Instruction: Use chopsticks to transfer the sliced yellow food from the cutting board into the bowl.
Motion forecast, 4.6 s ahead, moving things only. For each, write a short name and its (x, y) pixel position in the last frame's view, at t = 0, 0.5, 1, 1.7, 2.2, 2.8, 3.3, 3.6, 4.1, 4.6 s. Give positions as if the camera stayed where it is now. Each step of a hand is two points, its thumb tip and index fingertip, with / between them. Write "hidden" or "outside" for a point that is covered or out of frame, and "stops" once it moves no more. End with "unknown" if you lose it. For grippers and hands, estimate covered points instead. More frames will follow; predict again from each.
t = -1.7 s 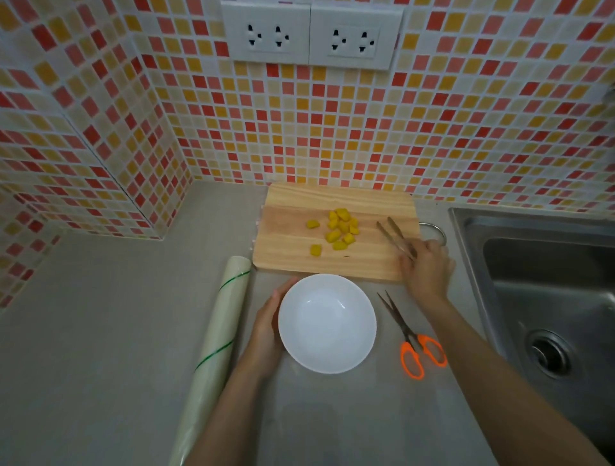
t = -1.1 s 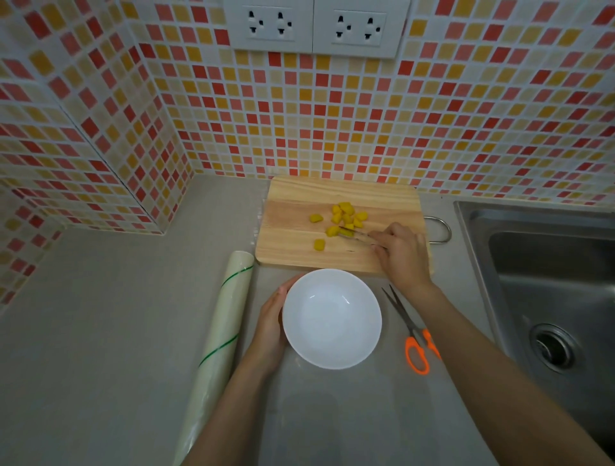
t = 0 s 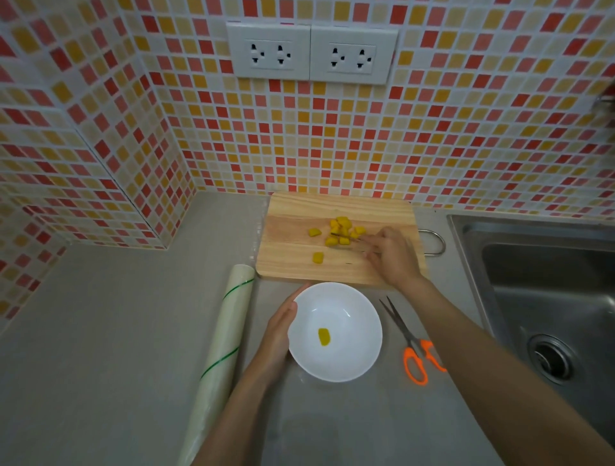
metal tongs: (359, 243) (368, 272) (383, 263) (361, 245) (359, 302) (336, 260) (354, 313) (375, 273) (332, 240) (367, 287)
yellow food piece: (332, 241) (334, 269) (355, 337) stops
yellow food piece: (318, 258) (318, 258) (318, 258) (318, 258) (318, 258) (318, 256) (334, 316) (346, 328) stops
yellow food piece: (314, 232) (314, 232) (314, 232) (314, 232) (314, 232) (314, 232) (314, 232) (314, 232) (314, 232) (334, 267)
right hand: (364, 252)/(360, 234) (380, 282)/(369, 266) (387, 273)/(386, 250) (366, 251)/(363, 245) (366, 307)/(355, 285) (345, 261)/(340, 252) (370, 313)/(358, 298) (376, 290)/(373, 264) (332, 248)/(332, 239) (370, 296)/(367, 277)

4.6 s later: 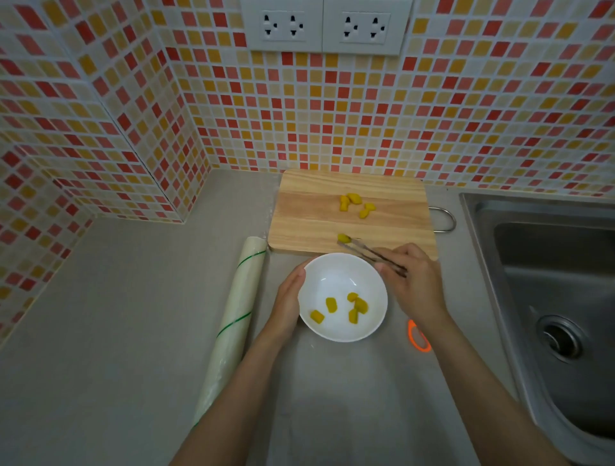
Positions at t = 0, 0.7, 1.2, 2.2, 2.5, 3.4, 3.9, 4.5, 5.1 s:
metal tongs: (374, 257) (385, 218) (388, 220) (381, 224) (372, 202) (382, 270) (374, 212) (369, 212) (371, 255)
yellow food piece: (343, 238) (339, 294) stops
right hand: (377, 266)/(375, 249) (385, 228)/(390, 219) (390, 224)/(390, 220) (383, 234)/(386, 231) (375, 208)/(376, 202) (394, 279)/(383, 254) (375, 218)/(377, 219) (372, 218)/(369, 213) (376, 267)/(371, 245)

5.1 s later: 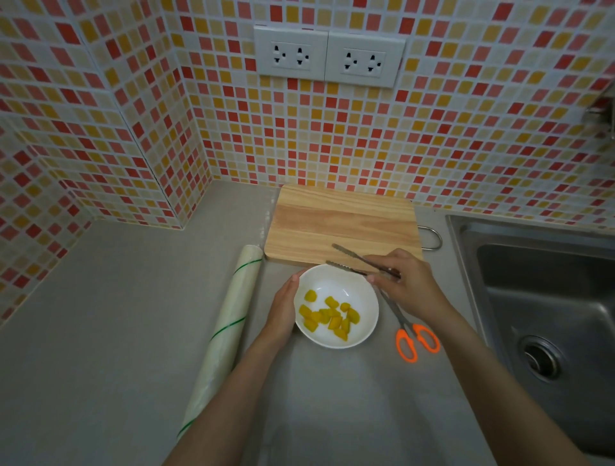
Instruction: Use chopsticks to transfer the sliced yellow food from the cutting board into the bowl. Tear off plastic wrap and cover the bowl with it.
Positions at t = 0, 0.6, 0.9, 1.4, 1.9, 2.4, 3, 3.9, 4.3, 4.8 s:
metal tongs: (363, 265) (379, 242) (378, 242) (391, 253) stops
roll of plastic wrap: (225, 335) (225, 335) (225, 335) (225, 335) (222, 342) (257, 293) (332, 291) (326, 294) (318, 295) (316, 295)
left hand: (298, 276)/(316, 272) (297, 276)/(315, 273) (297, 276)/(314, 273) (272, 248)/(293, 241) (222, 315)/(218, 293) (248, 262)/(234, 232) (329, 255)/(311, 212) (333, 272)/(317, 222) (327, 267)/(313, 221) (318, 264)/(311, 222)
right hand: (367, 277)/(363, 257) (379, 250)/(386, 245) (378, 252)/(386, 243) (346, 231)/(369, 206) (209, 329)/(237, 311) (268, 260)/(268, 253) (352, 244)/(346, 246) (361, 230)/(337, 240) (357, 239)/(349, 244) (352, 230)/(325, 260)

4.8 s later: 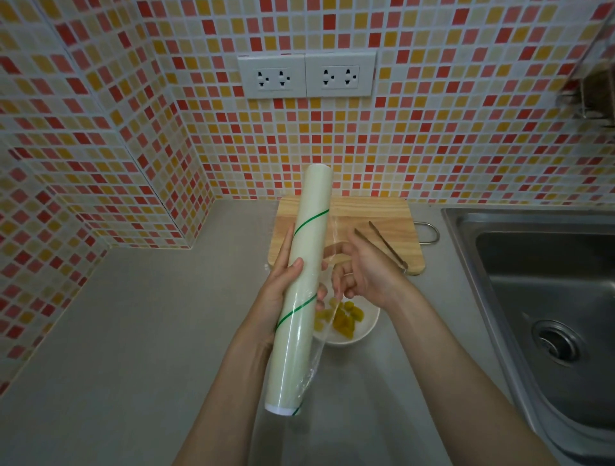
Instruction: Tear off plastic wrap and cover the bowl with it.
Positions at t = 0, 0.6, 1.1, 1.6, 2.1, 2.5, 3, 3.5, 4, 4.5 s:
roll of plastic wrap: (303, 284) (289, 284) (292, 281) (280, 283) (275, 281) (267, 283) (273, 282) (285, 280) (279, 301) (283, 303)
left hand: (313, 264)/(305, 226) (302, 260)/(291, 222) (296, 251)/(287, 217) (297, 263)/(270, 222) (293, 256)/(273, 223) (279, 254)/(268, 235) (280, 251)/(256, 222) (284, 248)/(277, 218) (283, 280)/(281, 254) (290, 288)/(290, 264)
right hand: (345, 230)/(322, 261) (369, 201)/(360, 205) (334, 240)/(330, 248) (370, 232)/(359, 237) (351, 254)/(321, 272) (316, 260)/(308, 272) (376, 242)/(364, 248) (390, 246)/(383, 244) (390, 278)/(384, 280) (382, 292)/(381, 268)

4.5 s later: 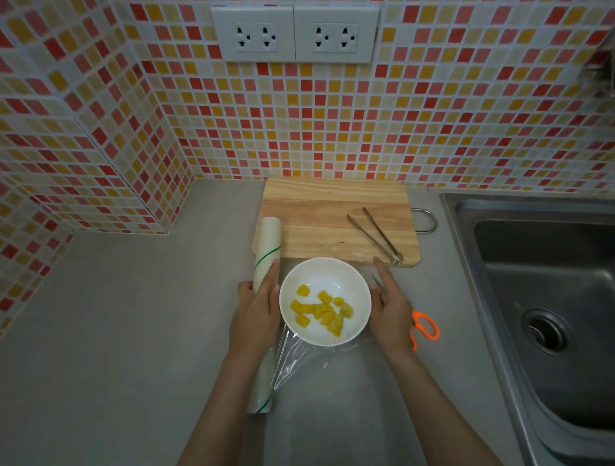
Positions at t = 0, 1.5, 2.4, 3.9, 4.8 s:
roll of plastic wrap: (264, 310) (265, 309) (270, 311) (246, 308) (237, 305)
left hand: (276, 282)/(276, 256) (275, 282)/(274, 258) (281, 283)/(279, 258) (266, 297)/(230, 254) (237, 286)/(230, 261)
right hand: (375, 287)/(374, 261) (334, 236)/(312, 250) (385, 288)/(383, 268) (364, 269)/(344, 267) (364, 270)/(344, 265)

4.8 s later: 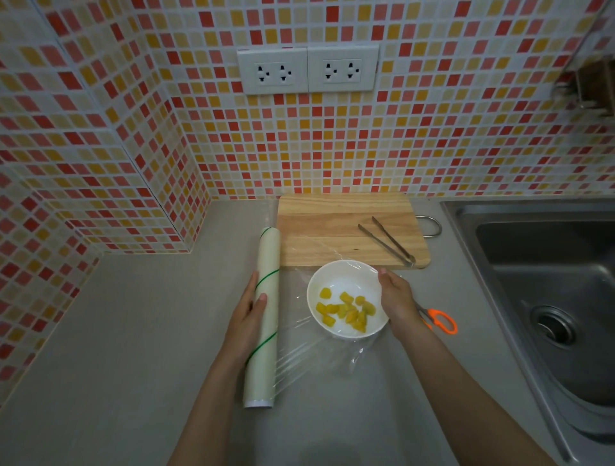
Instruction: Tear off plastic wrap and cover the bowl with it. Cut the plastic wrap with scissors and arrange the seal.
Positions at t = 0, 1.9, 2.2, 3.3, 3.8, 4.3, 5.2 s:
orange-handled scissors: (427, 313) outside (277, 439) (266, 380) (264, 355) (267, 327) (277, 290)
white bowl: (349, 299) (335, 304) stops
right hand: (381, 271)/(364, 267) outside (281, 449)/(295, 446) (271, 373)/(283, 396) (269, 346)/(285, 376) (269, 315)/(276, 342) (271, 275)/(279, 301)

